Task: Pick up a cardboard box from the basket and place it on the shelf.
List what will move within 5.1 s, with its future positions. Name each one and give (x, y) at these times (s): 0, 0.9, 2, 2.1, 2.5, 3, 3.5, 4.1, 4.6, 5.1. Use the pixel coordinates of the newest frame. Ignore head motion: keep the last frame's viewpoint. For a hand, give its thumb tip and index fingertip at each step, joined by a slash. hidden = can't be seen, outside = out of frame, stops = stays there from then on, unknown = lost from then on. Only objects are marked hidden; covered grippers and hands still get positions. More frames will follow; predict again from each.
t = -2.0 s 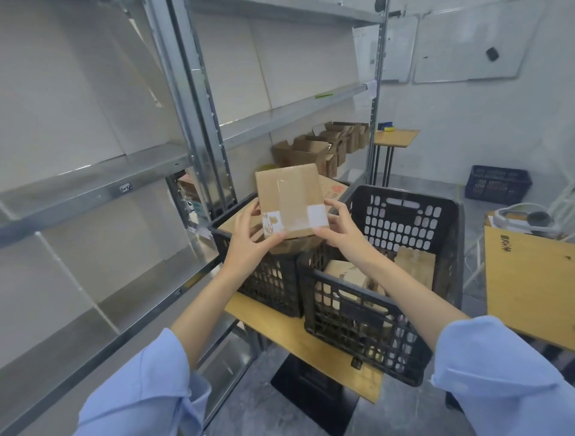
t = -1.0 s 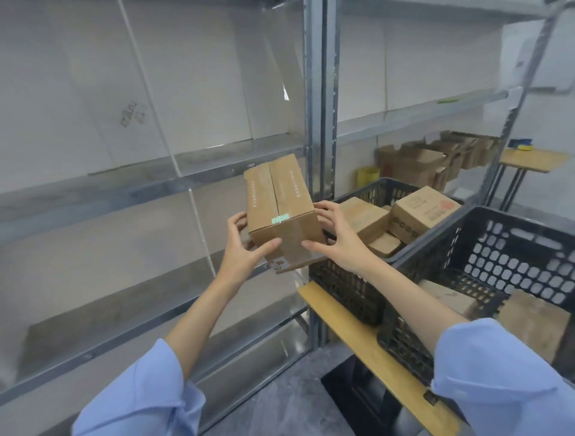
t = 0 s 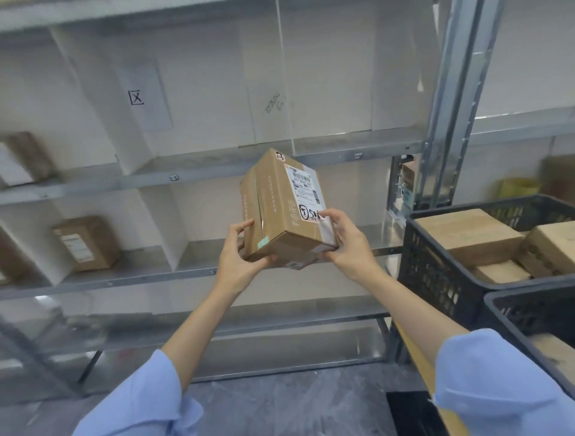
cardboard box with white tape and shipping label: (287, 210) (158, 230) (4, 229) (16, 226) (79, 193) (137, 136) (149, 126) (146, 128) (129, 131) (129, 131)
left hand: (278, 258)/(254, 224) (156, 275)/(126, 250) (28, 286)/outside (44, 283)/outside (101, 243)/(65, 201) (136, 177)/(112, 147) (116, 176)/(109, 161) (123, 178)/(120, 162) (168, 178)/(173, 162) (283, 199)/(291, 175)
right hand: (318, 260)/(317, 216) (208, 268)/(195, 228) (53, 249)/(79, 211) (65, 245)/(86, 209) (110, 211)/(133, 170) (159, 155)/(172, 122) (165, 144)/(177, 114) (172, 148)/(185, 122) (203, 166)/(218, 148) (322, 203)/(349, 184)

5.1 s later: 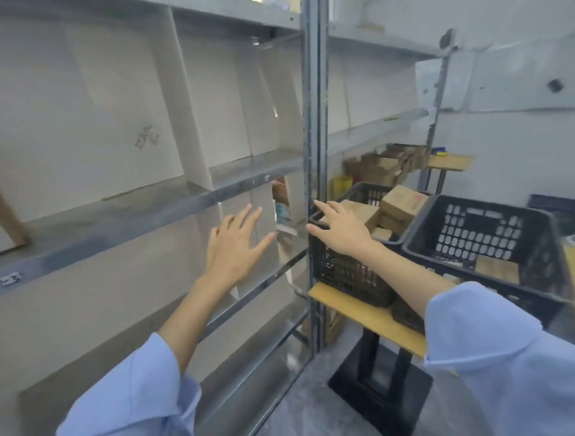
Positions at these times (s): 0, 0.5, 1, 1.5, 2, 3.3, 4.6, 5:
square cardboard box with dark Chinese lettering and torn label: hidden (442, 270) (442, 270) (442, 270) (439, 276) (472, 232) (450, 187) (418, 177)
left hand: (272, 231)/(260, 205) (422, 207)/(410, 187) (468, 229)/(459, 211) (457, 250)/(452, 234) (457, 256)/(453, 241) (466, 222)/(450, 206) (435, 198)/(413, 179) (406, 198)/(376, 175)
right hand: (307, 222)/(316, 197) (444, 208)/(452, 193) (484, 251)/(492, 241) (454, 263)/(462, 256) (451, 274)/(458, 271) (488, 229)/(503, 225) (457, 207)/(465, 176) (431, 190)/(435, 176)

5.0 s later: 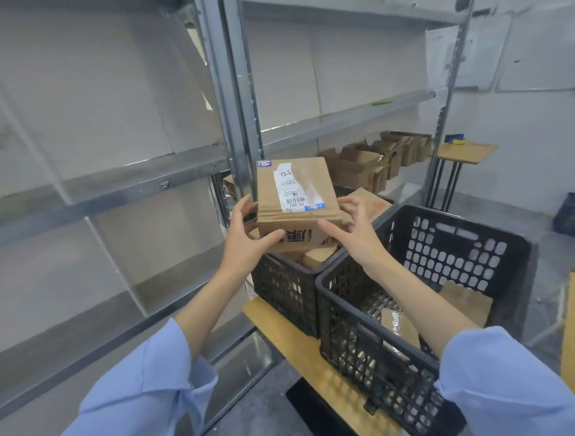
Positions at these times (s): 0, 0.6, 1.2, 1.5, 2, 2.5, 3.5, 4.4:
square cardboard box with dark Chinese lettering and torn label: (297, 203) (168, 205) outside outside outside outside outside outside
left hand: (283, 230)/(253, 195) (168, 248)/(129, 214) outside outside outside outside outside outside
right hand: (319, 220)/(337, 198) (200, 239)/(214, 197) outside outside outside outside outside outside

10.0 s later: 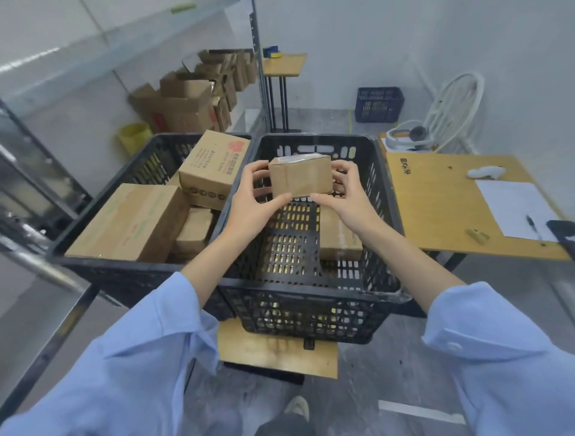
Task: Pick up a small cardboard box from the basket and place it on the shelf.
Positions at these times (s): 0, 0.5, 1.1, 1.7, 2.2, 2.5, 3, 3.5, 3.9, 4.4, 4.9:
small taped cardboard box with white label: (301, 175) (255, 172) outside hidden hidden hidden outside outside outside outside outside
left hand: (291, 194)/(270, 164) (253, 209)/(223, 171) (32, 311)/outside unknown
right hand: (312, 197)/(328, 167) (265, 218)/(276, 155) (14, 325)/(46, 213) unknown

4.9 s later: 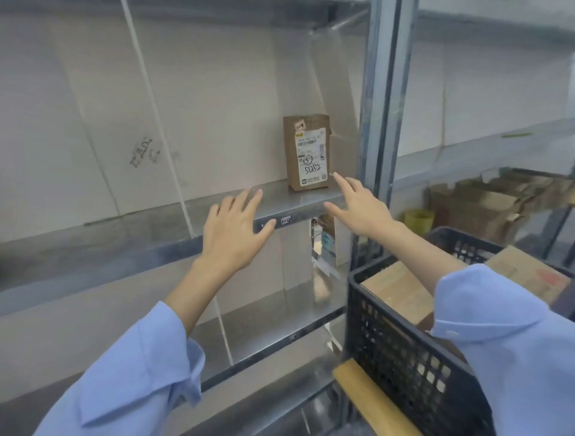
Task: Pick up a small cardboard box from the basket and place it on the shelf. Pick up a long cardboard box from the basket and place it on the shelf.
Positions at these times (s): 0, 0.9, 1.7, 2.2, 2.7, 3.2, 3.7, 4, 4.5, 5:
left hand: (273, 218)/(258, 191) outside/(570, 327) outside outside outside outside outside outside outside outside
right hand: (324, 201)/(335, 170) outside outside outside outside outside outside outside outside outside

